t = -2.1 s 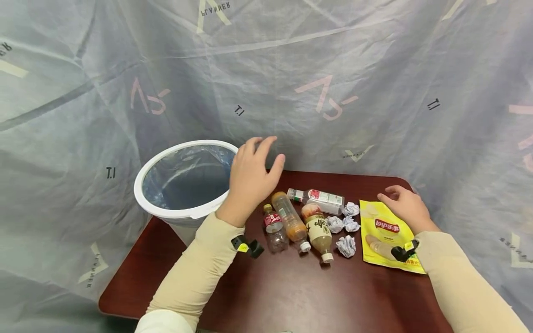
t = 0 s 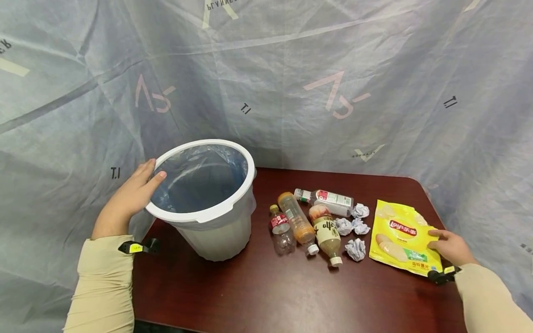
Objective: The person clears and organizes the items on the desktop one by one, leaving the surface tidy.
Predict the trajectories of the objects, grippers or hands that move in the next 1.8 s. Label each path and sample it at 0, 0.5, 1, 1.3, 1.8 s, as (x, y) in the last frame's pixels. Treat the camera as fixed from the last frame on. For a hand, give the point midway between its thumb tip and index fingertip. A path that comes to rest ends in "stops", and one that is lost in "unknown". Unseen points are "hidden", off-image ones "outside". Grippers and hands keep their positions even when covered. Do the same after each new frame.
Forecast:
yellow Lay's chip bag: (405, 239) (411, 218) (418, 192) (424, 172) (390, 134)

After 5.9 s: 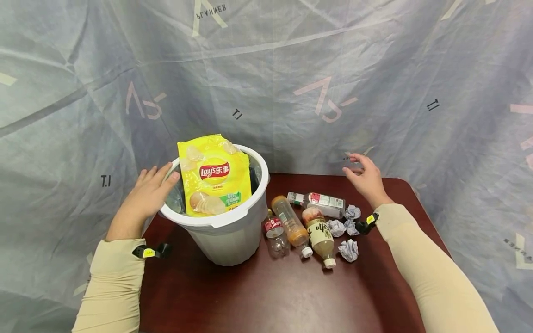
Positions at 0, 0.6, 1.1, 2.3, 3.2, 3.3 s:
clear water bottle with red and white label: (318, 203) (318, 203) (318, 203) (321, 179) (307, 141) (301, 138)
right hand: (346, 162) (336, 184) (332, 198) (337, 179) (325, 140) (321, 138)

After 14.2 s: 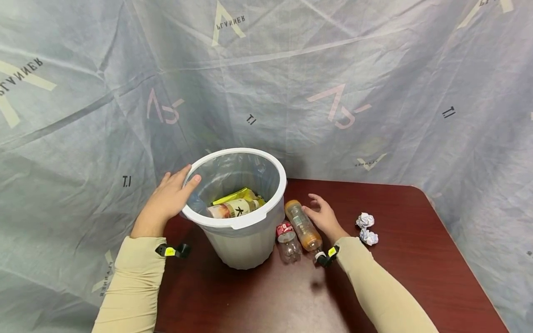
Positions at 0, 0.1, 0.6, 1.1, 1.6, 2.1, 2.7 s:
clear bottle with orange bands: (304, 228) (304, 228) (304, 227) (307, 217) (309, 189) (303, 164) (286, 140)

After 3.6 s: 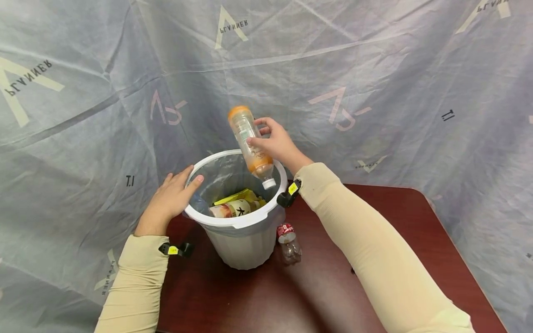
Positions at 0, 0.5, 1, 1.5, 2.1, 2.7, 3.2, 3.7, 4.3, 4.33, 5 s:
clear bottle with orange bands: (251, 144) (240, 185) hidden hidden hidden hidden hidden hidden hidden hidden hidden
small cola bottle with red label and yellow cap: (288, 240) (288, 240) (288, 240) (288, 240) (288, 240) (289, 239) (294, 230) (310, 191) (296, 150) (293, 150) (266, 152)
right hand: (251, 130) (250, 139) (290, 142) (298, 176) (295, 211) (287, 227) (293, 220) (309, 181) (295, 137) (293, 136) (261, 139)

